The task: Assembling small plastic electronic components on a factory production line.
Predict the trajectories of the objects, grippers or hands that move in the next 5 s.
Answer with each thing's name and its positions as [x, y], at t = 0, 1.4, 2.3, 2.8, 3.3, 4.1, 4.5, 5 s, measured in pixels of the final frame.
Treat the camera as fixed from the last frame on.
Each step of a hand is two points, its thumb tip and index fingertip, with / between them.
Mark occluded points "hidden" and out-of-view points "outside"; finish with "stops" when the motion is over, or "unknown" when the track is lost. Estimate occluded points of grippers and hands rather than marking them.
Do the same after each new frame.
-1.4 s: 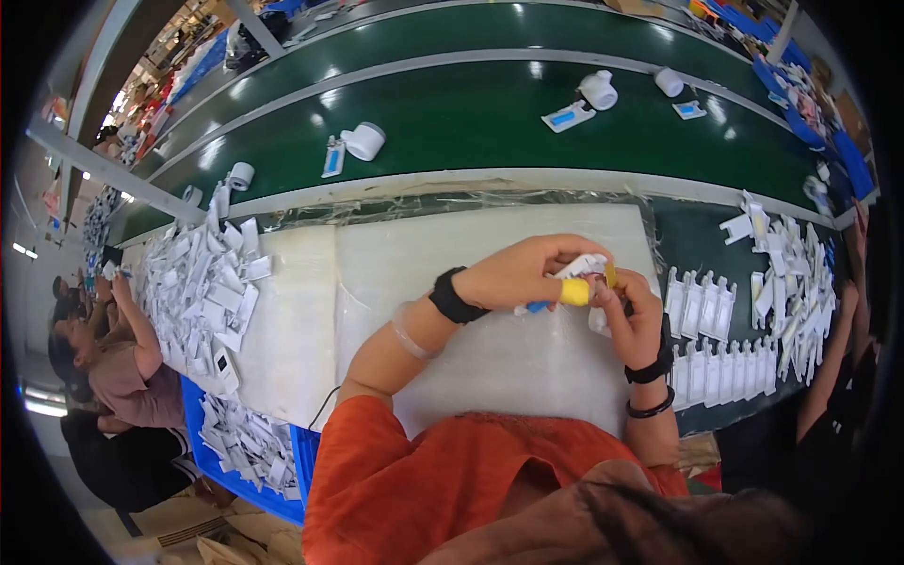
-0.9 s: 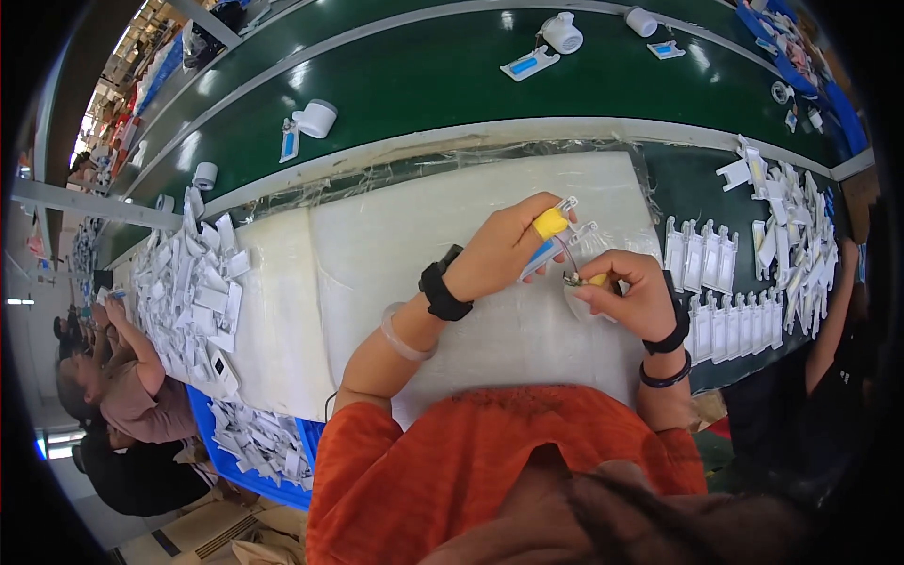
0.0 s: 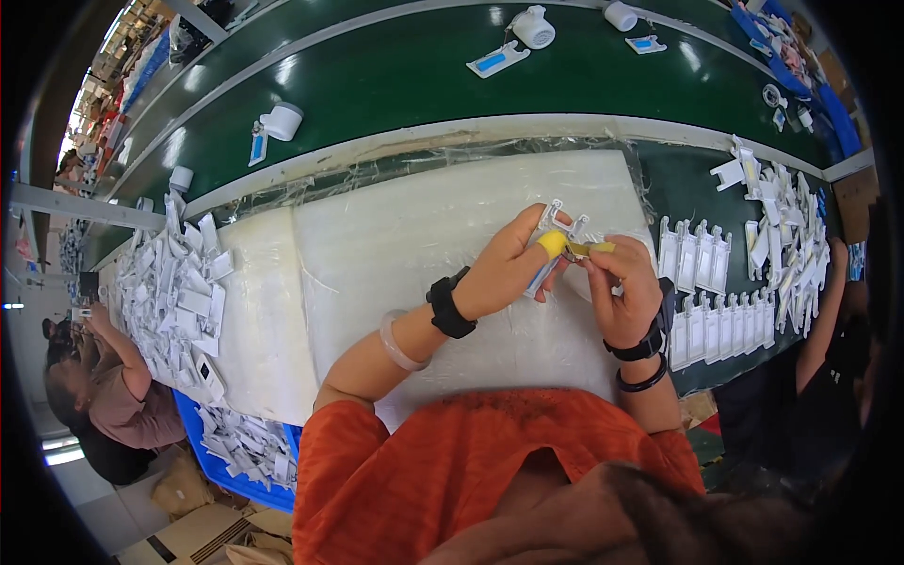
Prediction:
white plastic head and handle assembly with blue battery: [559, 246] [576, 258] [576, 255] [575, 255] [575, 257] [288, 83] [261, 124] [261, 124]
white plastic head and handle assembly with blue battery: [513, 45] [513, 45] [513, 45] [513, 45] [513, 45] [513, 45] [399, 55] [417, 79]
left hand: [551, 248]/[568, 226] [552, 276]/[582, 246] [552, 273]/[576, 241] [573, 273]/[577, 243] [568, 270]/[575, 248] [325, 82]/[309, 66] [399, 80]/[388, 70] [434, 97]/[428, 76]
right hand: [587, 266]/[594, 256] [586, 276]/[589, 268] [586, 275]/[589, 263] [586, 275]/[591, 262] [585, 274]/[588, 266] [570, 262]/[571, 241] [566, 265]/[567, 250] [562, 264]/[563, 257]

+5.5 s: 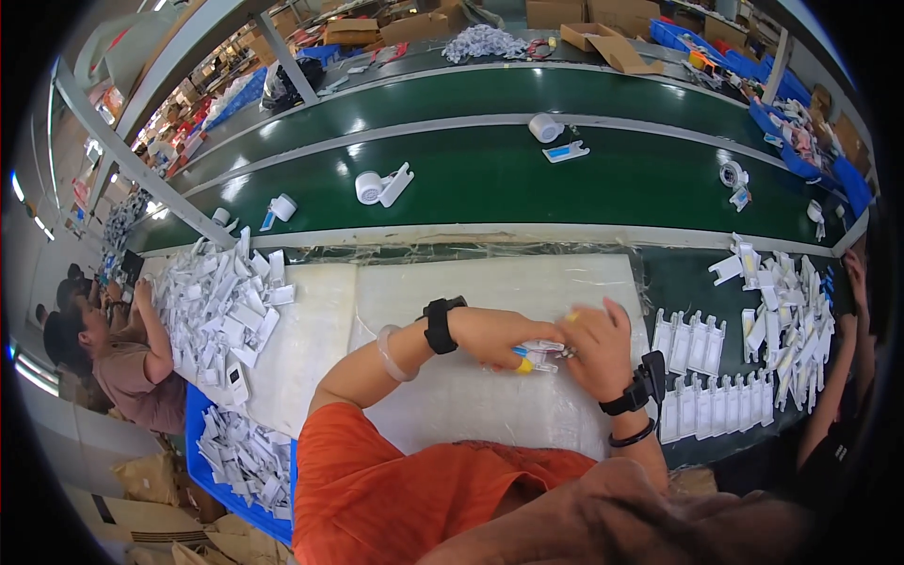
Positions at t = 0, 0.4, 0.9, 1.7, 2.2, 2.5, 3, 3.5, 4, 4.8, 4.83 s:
white plastic head and handle assembly with blue battery: [544, 353] [560, 294] [548, 317] [561, 328] [574, 327] [575, 327] [575, 328] [575, 329] [575, 331] [582, 339] [582, 338]
left hand: [517, 360]/[561, 339] [550, 307]/[557, 274] [551, 305]/[562, 297] [559, 327]/[575, 306] [555, 342]/[579, 312] [559, 344]/[580, 315] [561, 344]/[578, 318] [562, 343]/[578, 316] [561, 346]/[579, 320] [577, 346]/[584, 317] [577, 346]/[584, 317]
right hand: [573, 345]/[566, 326] [571, 343]/[569, 325] [588, 329]/[586, 311] [587, 335]/[588, 321] [585, 341]/[585, 330] stops

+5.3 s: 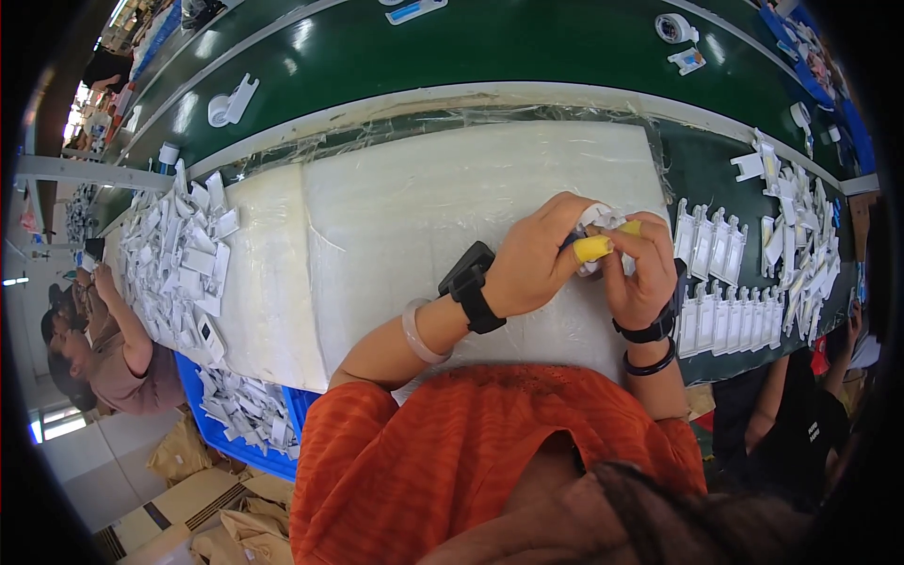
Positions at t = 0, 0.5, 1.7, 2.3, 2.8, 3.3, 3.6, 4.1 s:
white plastic head and handle assembly with blue battery: [595, 229] [594, 232] [603, 237] [603, 237] [599, 234] [370, 109] [262, 71] [209, 104]
white plastic head and handle assembly with blue battery: [411, 8] [411, 8] [411, 8] [411, 8] [411, 8] [411, 8] [411, 8] [308, 22]
left hand: [593, 242]/[600, 211] [589, 250]/[602, 211] [594, 262]/[612, 199] [592, 261]/[611, 211] [587, 248]/[603, 213] [389, 83]/[397, 63] [271, 55]/[262, 50] [347, 37]/[331, 36]
right hand: [605, 246]/[606, 233] [606, 250]/[603, 233] [609, 254]/[607, 240] [608, 259]/[605, 242] [604, 245]/[606, 238] [601, 234]/[605, 220] [593, 230]/[594, 217] [588, 233]/[588, 225]

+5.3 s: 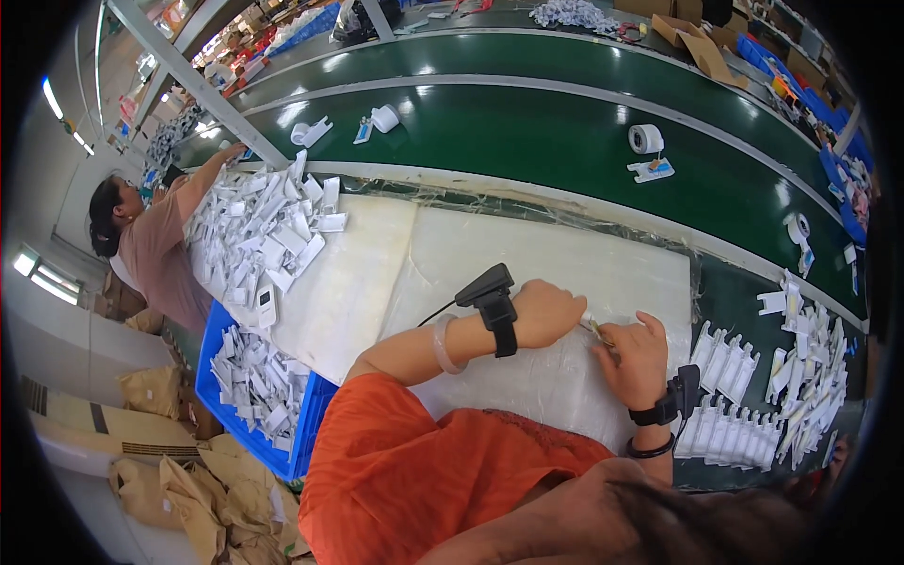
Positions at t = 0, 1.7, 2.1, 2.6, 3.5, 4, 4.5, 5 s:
white plastic head and handle assembly with blue battery: [589, 325] [629, 309] stops
left hand: [563, 321]/[566, 309] [611, 330]/[633, 312] [604, 329]/[634, 311] [610, 329]/[632, 312] [625, 334]/[633, 311] [624, 325]/[628, 314] [624, 331]/[635, 313] [625, 339]/[632, 320]
right hand: [602, 346]/[603, 334] [633, 335]/[638, 325] [632, 336]/[635, 326] [633, 334]/[638, 325] [635, 333]/[638, 325] [631, 335]/[635, 327] stops

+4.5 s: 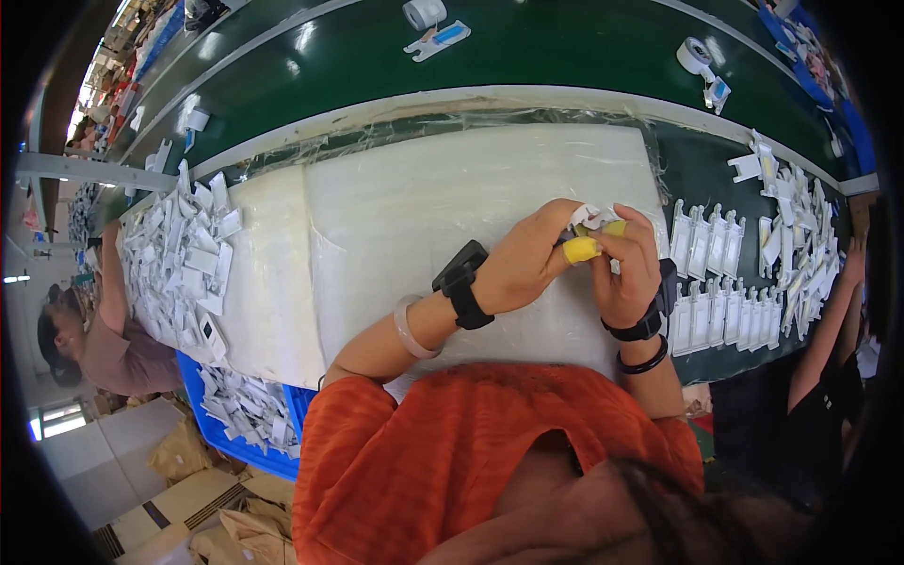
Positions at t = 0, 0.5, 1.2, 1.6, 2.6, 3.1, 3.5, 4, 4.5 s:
white plastic head and handle assembly with blue battery: [589, 227] [581, 233] [567, 231] [386, 118] [214, 112] stops
white plastic head and handle assembly with blue battery: [432, 28] [432, 28] [432, 28] [432, 28] [483, 88] [584, 242] [595, 234] [571, 214] [569, 215]
left hand: [584, 242]/[591, 214] [588, 253]/[590, 224] [573, 244]/[582, 226] [374, 103]/[377, 81] [469, 84]/[467, 88] [580, 215]/[591, 179] [579, 236]/[599, 171] [556, 213]/[578, 179] [588, 198]/[595, 192]
right hand: [593, 245]/[595, 234] [594, 243]/[597, 241] [587, 245]/[593, 242] [575, 242]/[577, 221] [577, 236]/[577, 215] [592, 231]/[597, 209] [596, 230]/[598, 219] [577, 268]/[576, 246] [610, 231]/[621, 229]

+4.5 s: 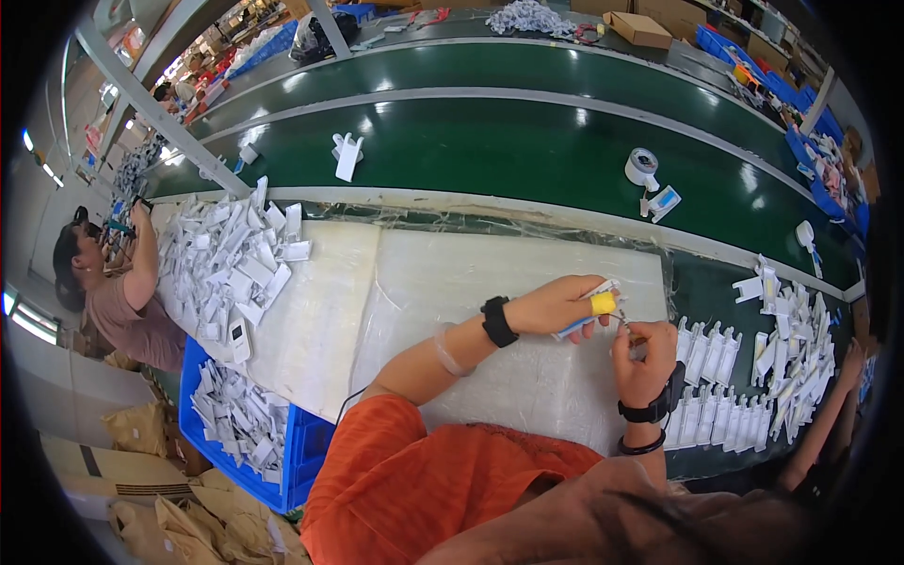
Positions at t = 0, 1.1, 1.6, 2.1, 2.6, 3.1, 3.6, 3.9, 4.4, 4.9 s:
white plastic head and handle assembly with blue battery: [593, 311] [620, 311] [621, 312] [621, 315] [617, 316] [511, 187] [439, 156] stops
white plastic head and handle assembly with blue battery: [651, 185] [651, 185] [651, 185] [651, 185] [651, 185] [651, 185] [582, 175] [610, 230] [603, 335] [606, 322]
left hand: [609, 304]/[615, 302] [591, 331]/[621, 307] [593, 333]/[622, 310] [614, 331]/[631, 307] [608, 330]/[626, 313] [494, 179]/[489, 150] [562, 187]/[553, 177] [593, 213]/[596, 209] [612, 302]/[627, 269] [607, 326]/[624, 299]
right hand: [622, 335]/[630, 333] [618, 337]/[626, 326] [617, 338]/[625, 327] [619, 338]/[626, 327] [615, 340]/[622, 330] [611, 329]/[620, 314] [611, 327]/[614, 317] [612, 332]/[620, 311] [611, 330]/[628, 300] [625, 325]/[629, 315]

